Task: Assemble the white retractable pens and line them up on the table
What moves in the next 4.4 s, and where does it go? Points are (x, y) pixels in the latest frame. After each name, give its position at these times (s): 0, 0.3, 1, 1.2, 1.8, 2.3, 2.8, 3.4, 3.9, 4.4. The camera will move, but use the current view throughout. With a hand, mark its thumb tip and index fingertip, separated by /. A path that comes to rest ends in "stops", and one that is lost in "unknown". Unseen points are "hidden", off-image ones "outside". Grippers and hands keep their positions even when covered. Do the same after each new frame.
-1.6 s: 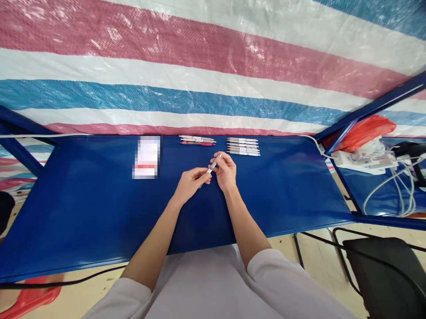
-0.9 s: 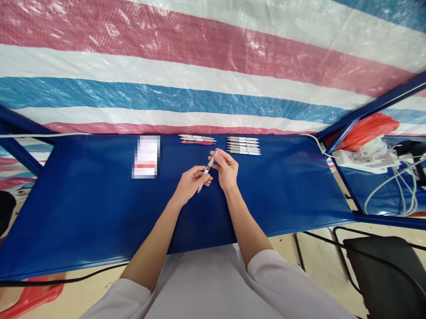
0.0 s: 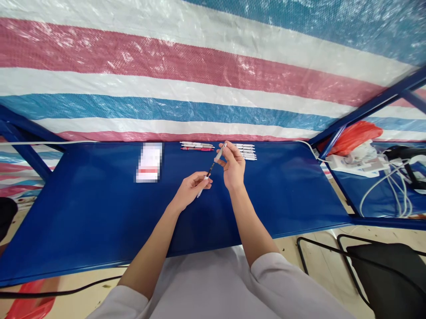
white pen barrel: (202, 186) (203, 184) (203, 177) (204, 177) (203, 179) (202, 185) (201, 189) (203, 187) (190, 175) (191, 170)
grey pen grip and tip: (220, 153) (223, 153) (228, 158) (229, 156) (231, 162) stops
black ink refill: (211, 168) (206, 166) (202, 160) (203, 160) (202, 161) (207, 170) (206, 176) (208, 172) (216, 167) (210, 172)
left hand: (210, 180)/(210, 176) (208, 177)/(208, 173) (207, 171)/(205, 166) (207, 171)/(205, 166) (207, 172)/(204, 166) (208, 179)/(207, 172) (209, 183)/(207, 175) (209, 186)/(209, 180) (192, 171)/(191, 166) (191, 169)/(187, 164)
right hand: (224, 148)/(225, 143) (228, 149)/(227, 143) (227, 161)/(221, 161) (228, 159)/(223, 159) (226, 159)/(219, 156) (214, 162)/(213, 157) (210, 170)/(210, 165) (209, 165)/(209, 160) (224, 157)/(223, 152) (215, 163)/(214, 159)

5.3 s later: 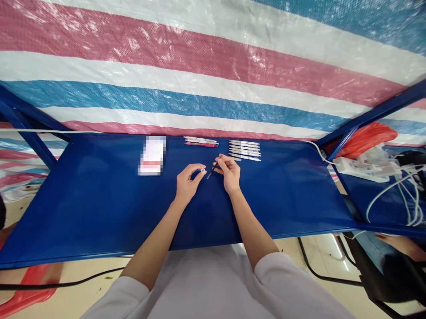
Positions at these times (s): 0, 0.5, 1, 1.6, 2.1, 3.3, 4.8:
white pen barrel: (200, 170) (192, 166) (194, 165) (194, 165) (194, 166) (200, 167) (204, 172)
black ink refill: (213, 168) (210, 169) (213, 165) (215, 165) (216, 165) (218, 155) (208, 159)
left hand: (205, 171)/(204, 169) (194, 163)/(191, 156) (195, 163)/(192, 156) (196, 163)/(192, 156) (195, 164)/(190, 158) (203, 169)/(204, 159) (207, 171)/(208, 166)
right hand: (219, 159)/(220, 159) (216, 160)/(215, 155) (220, 159)/(217, 156) (219, 163)/(214, 157) (225, 155)/(225, 152) (228, 146)/(228, 141) (209, 156)/(208, 151)

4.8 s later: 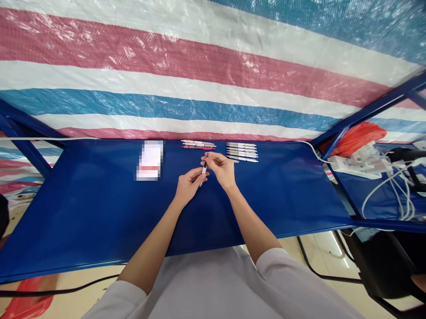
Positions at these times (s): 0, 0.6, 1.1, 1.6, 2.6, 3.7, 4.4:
grey pen grip and tip: (234, 161) (231, 160) (229, 160) (228, 162) (219, 165) (221, 149) (219, 151)
black ink refill: (206, 162) (204, 157) (203, 158) (203, 158) (199, 153) (207, 159) (209, 162)
left hand: (206, 174)/(206, 170) (205, 172)/(204, 167) (205, 171)/(204, 167) (205, 172)/(204, 167) (203, 167)/(200, 162) (204, 173)/(204, 168) (204, 174)/(205, 169)
right hand: (207, 159)/(206, 155) (227, 159)/(222, 156) (234, 161)/(227, 159) (232, 161)/(225, 161) (218, 163)/(219, 158) (223, 146)/(227, 141) (221, 149)/(226, 144)

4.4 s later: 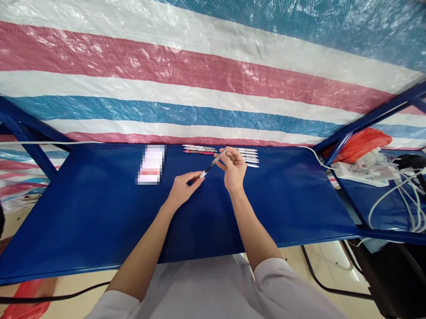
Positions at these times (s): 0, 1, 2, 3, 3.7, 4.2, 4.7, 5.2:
white pen barrel: (200, 177) (205, 179) (207, 181) (205, 186) stops
grey pen grip and tip: (219, 157) (215, 170) (216, 171) (215, 171) (213, 172) stops
left hand: (204, 179)/(205, 174) (208, 181)/(209, 176) (210, 181)/(211, 177) (210, 182)/(213, 182) (207, 182)/(210, 184) (209, 184)/(210, 181) (210, 185)/(212, 184) (209, 183)/(212, 184)
right hand: (221, 154)/(226, 150) (216, 166)/(221, 165) (219, 166)/(219, 164) (217, 165)/(217, 161) (216, 166)/(217, 165) (213, 166)/(216, 163) (214, 166)/(216, 163) (215, 164)/(213, 160)

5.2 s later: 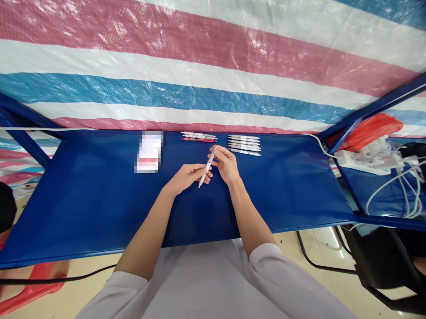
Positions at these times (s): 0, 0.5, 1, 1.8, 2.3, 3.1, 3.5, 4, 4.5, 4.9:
white pen barrel: (204, 175) (204, 172) (204, 176) (204, 172) (206, 175) (209, 163) (200, 162) (200, 158) (206, 158) (216, 154)
grey pen grip and tip: (212, 157) (213, 158) (213, 161) (213, 159) (214, 160) (216, 154) (197, 142) (177, 149) (181, 154) (194, 159)
left hand: (209, 171)/(212, 172) (208, 170)/(210, 168) (209, 173)/(210, 174) (209, 169)/(211, 170) (210, 170)/(213, 173) (209, 167)/(213, 161) (204, 158)/(202, 155) (200, 154)/(192, 156) (178, 154)/(184, 154) (193, 160)/(195, 156)
right hand: (215, 151)/(213, 147) (214, 152)/(218, 151) (215, 152)/(217, 152) (214, 153)/(216, 151) (217, 151)/(217, 150) (217, 149)/(218, 148) (219, 151)/(217, 148) (208, 165)/(209, 161) (214, 161)/(216, 158) (227, 151)/(224, 150)

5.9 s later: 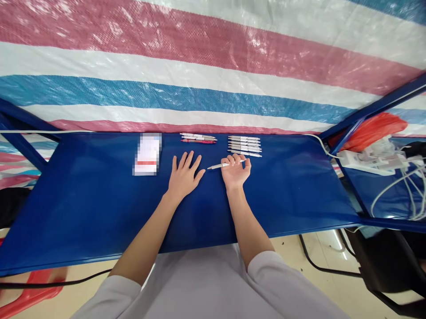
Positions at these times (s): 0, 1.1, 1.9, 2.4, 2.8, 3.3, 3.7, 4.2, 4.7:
right hand: (249, 157)/(241, 162) (246, 160)/(244, 165) (248, 161)/(244, 165) (244, 159)/(243, 165) (246, 159)/(244, 164) (245, 160)/(243, 166) (249, 160)/(244, 165) (250, 158)/(243, 167) (242, 153)/(234, 156)

